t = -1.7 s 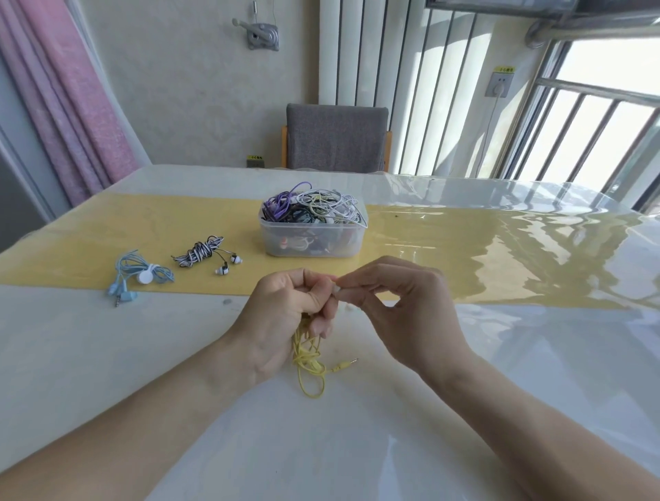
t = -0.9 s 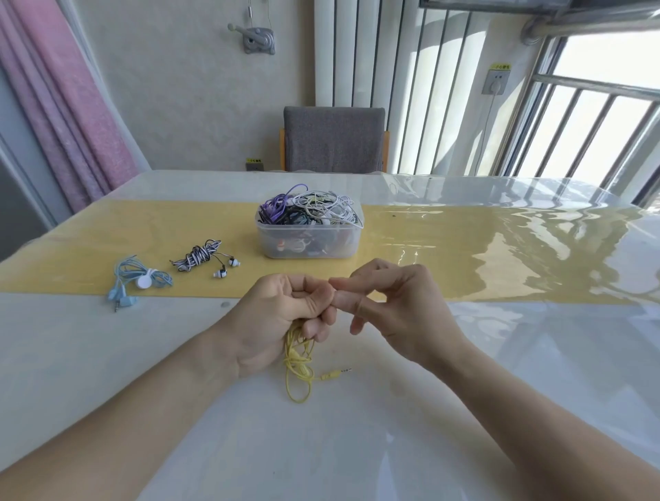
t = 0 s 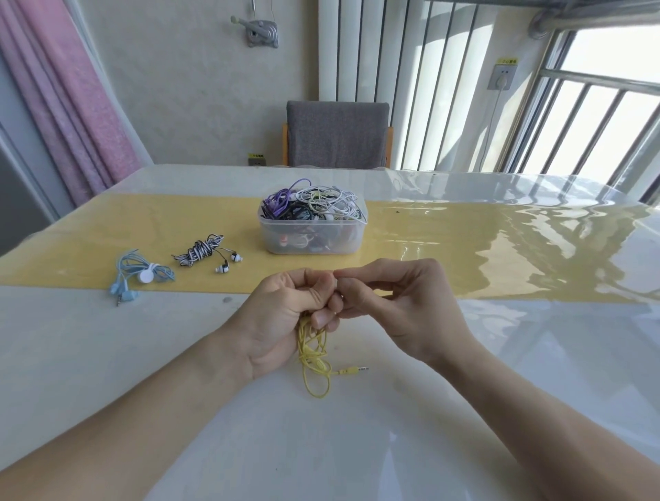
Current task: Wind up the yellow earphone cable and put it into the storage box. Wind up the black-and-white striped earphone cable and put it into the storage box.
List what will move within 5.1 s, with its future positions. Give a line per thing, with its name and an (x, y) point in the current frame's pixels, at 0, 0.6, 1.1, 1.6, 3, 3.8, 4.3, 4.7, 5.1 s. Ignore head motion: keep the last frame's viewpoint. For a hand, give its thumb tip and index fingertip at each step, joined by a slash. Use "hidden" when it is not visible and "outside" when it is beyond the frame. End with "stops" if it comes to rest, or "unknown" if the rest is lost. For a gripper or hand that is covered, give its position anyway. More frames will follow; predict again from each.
yellow earphones: (313, 353) (309, 353) (317, 346) (312, 341) (293, 306) (299, 154) (304, 189) (283, 208) (293, 196)
white silicone ear tip: hidden hidden hidden (339, 274) (299, 248) hidden hidden hidden hidden
left hand: (340, 282)/(338, 295) (342, 285)/(342, 297) (340, 276)/(342, 280) (337, 269)/(335, 289) (296, 240)/(312, 243) (281, 141)/(295, 154) (287, 198)/(306, 176) (218, 180)/(238, 170) (205, 249)/(223, 229)
right hand: (345, 285)/(336, 279) (345, 286)/(335, 286) (344, 279)/(350, 283) (345, 282)/(345, 279) (287, 373)/(299, 283) (325, 150)/(322, 158) (313, 168)/(311, 161) (289, 194)/(288, 188) (261, 147)/(269, 138)

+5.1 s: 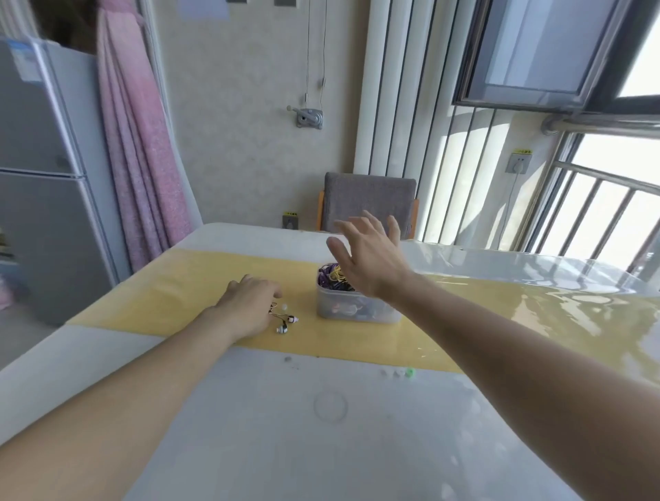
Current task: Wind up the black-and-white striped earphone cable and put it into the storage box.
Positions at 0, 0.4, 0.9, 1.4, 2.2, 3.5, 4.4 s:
black-and-white striped earphones: (274, 311) (278, 291) (353, 364) (336, 417) (340, 409) (354, 407) (359, 410)
left hand: (267, 309)/(281, 292) (280, 278)/(289, 264) (354, 343)/(370, 332) (377, 385)/(384, 375) (374, 372)/(382, 378) (382, 357)/(384, 364) (392, 366)/(390, 373)
right hand: (334, 235)/(336, 225) (349, 271)/(341, 256) (367, 354)/(374, 357) (384, 389)/(389, 384) (401, 375)/(393, 360) (397, 368)/(391, 368) (394, 367)/(394, 368)

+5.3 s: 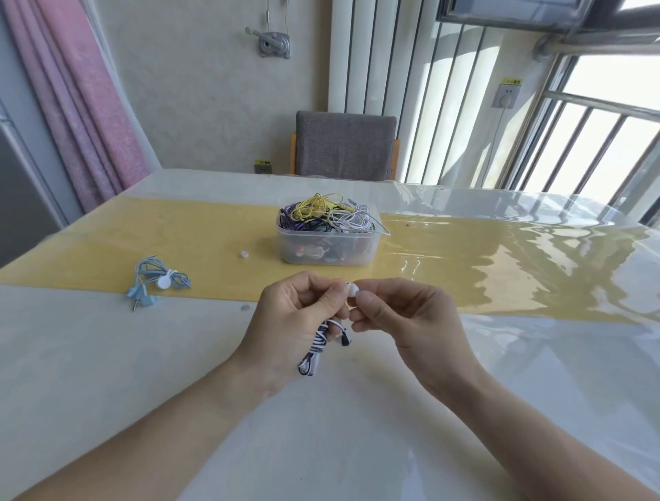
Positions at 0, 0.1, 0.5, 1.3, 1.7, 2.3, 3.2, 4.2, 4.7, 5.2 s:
black-and-white striped earphones: (318, 345) (318, 346) (316, 347) (308, 358) (309, 364) (311, 359) (320, 351) (282, 327) (300, 316) (314, 327)
white silicone ear tip: (353, 290) (354, 292) (355, 295) (360, 310) (357, 309) (353, 308) (352, 299) (282, 282) (288, 275) (289, 283)
left hand: (349, 288)/(355, 296) (348, 287)/(354, 296) (347, 290)/(349, 300) (355, 308)/(353, 317) (359, 319)/(357, 328) (354, 308)/(352, 320) (352, 294)/(354, 303) (292, 274)/(299, 279) (294, 262)/(303, 262) (339, 277)/(337, 280)
right hand: (362, 297)/(352, 290) (360, 295)/(359, 287) (357, 301)/(353, 295) (362, 318)/(358, 314) (361, 322)/(357, 315) (362, 310)/(350, 314) (355, 304)/(346, 293) (337, 302)/(339, 300) (315, 324)/(315, 327) (347, 296)/(358, 290)

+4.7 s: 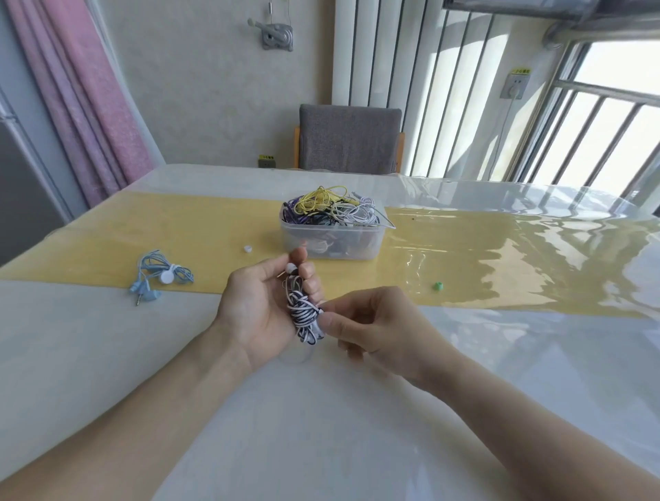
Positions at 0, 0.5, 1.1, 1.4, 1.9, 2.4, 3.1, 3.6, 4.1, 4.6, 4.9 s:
black-and-white striped earphones: (303, 311) (317, 322) (316, 342) (317, 342) (322, 344) (325, 338) (326, 345) (327, 346) (333, 338) stops
white silicone ear tip: (291, 269) (292, 278) (294, 289) (295, 295) stops
left hand: (297, 256)/(306, 255) (343, 271)/(341, 274) (346, 292)/(347, 281) (349, 292)/(350, 280) (346, 293)/(353, 281) (345, 287)/(346, 276) (346, 298)/(350, 287) (348, 299)/(353, 290) (350, 285)/(352, 277) (345, 283)/(346, 270) (349, 287)/(346, 276)
right hand: (318, 318)/(319, 322) (351, 291)/(362, 284) (373, 271)/(370, 282) (361, 287)/(355, 286) (356, 291)/(354, 291) (357, 288)/(352, 287) (361, 298)/(352, 291) (354, 302)/(358, 300) (362, 282)/(352, 283) (365, 283)/(354, 281) (363, 287)/(352, 285)

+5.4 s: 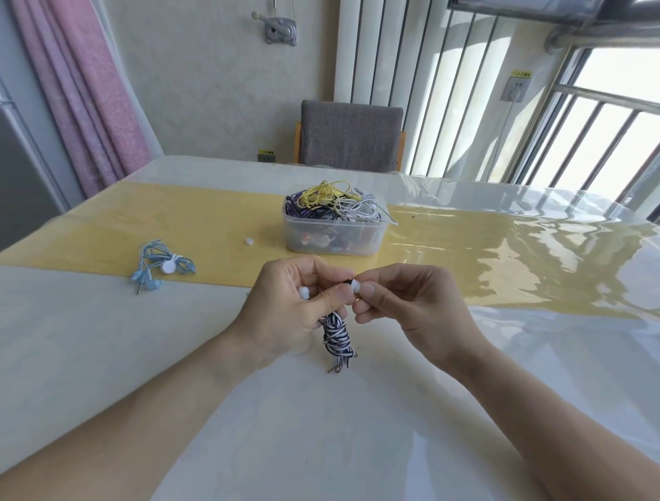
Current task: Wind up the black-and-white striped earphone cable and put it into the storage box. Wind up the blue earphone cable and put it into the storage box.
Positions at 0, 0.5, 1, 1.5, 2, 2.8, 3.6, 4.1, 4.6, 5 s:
black-and-white striped earphones: (336, 339) (336, 345) (343, 347) (346, 346) (358, 322) (345, 303) (352, 203) stops
blue earphones: (162, 265) (162, 265) (162, 265) (162, 265) (162, 265) (162, 265) (162, 265) (166, 252) (309, 245) (363, 277)
white silicone ear tip: (303, 292) (308, 297) (316, 300) (313, 297) (315, 291) (317, 283) hidden hidden hidden hidden
white silicone ear tip: (356, 286) (353, 285) (353, 286) (354, 288) (339, 277) (319, 261) hidden hidden hidden hidden
left hand: (350, 292)/(351, 280) (354, 294)/(358, 287) (365, 297)/(370, 290) (356, 294)/(363, 294) (348, 278)/(355, 269) (316, 262)/(327, 266) (227, 220)/(218, 222) (180, 260)/(173, 258) (304, 217)/(326, 236) (352, 268)/(364, 267)
right hand: (361, 287)/(353, 290) (358, 286)/(357, 293) (359, 298)/(367, 308) (360, 288)/(359, 299) (358, 287)/(359, 278) (330, 317)/(335, 261) (361, 188)/(355, 197) (365, 172)/(361, 178) (330, 264)/(341, 240) (361, 311)/(364, 299)

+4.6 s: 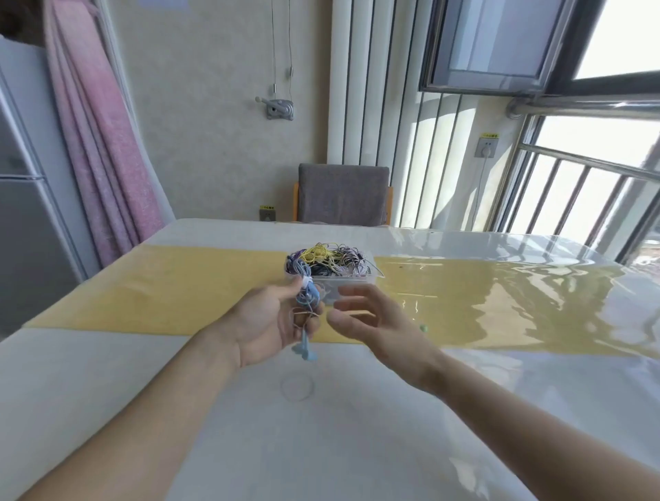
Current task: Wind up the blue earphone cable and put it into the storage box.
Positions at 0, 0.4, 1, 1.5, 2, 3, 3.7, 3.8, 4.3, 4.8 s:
blue earphones: (307, 305) (351, 329) (338, 339) (357, 346) (334, 426) (330, 416) stops
green silicone ear tip: (376, 349) (376, 349) (376, 349) (376, 349) (376, 349) (376, 349) (377, 334) (378, 332) (373, 340) (369, 337)
left hand: (304, 278)/(322, 293) (344, 321)/(355, 318) (368, 336)/(359, 324) (381, 352)/(382, 324) (383, 363)/(386, 359) (367, 342)/(369, 336) (359, 340)/(365, 346) (357, 339)/(366, 348) (360, 339)/(373, 337) (357, 335)/(366, 332)
right hand: (326, 318)/(334, 296) (354, 358)/(357, 347) (374, 350)/(365, 347) (384, 336)/(374, 341) (377, 346)/(382, 350) (383, 334)/(386, 335) (380, 336)/(382, 336) (379, 337)/(381, 334) (366, 351)/(374, 344) (375, 344)/(373, 343)

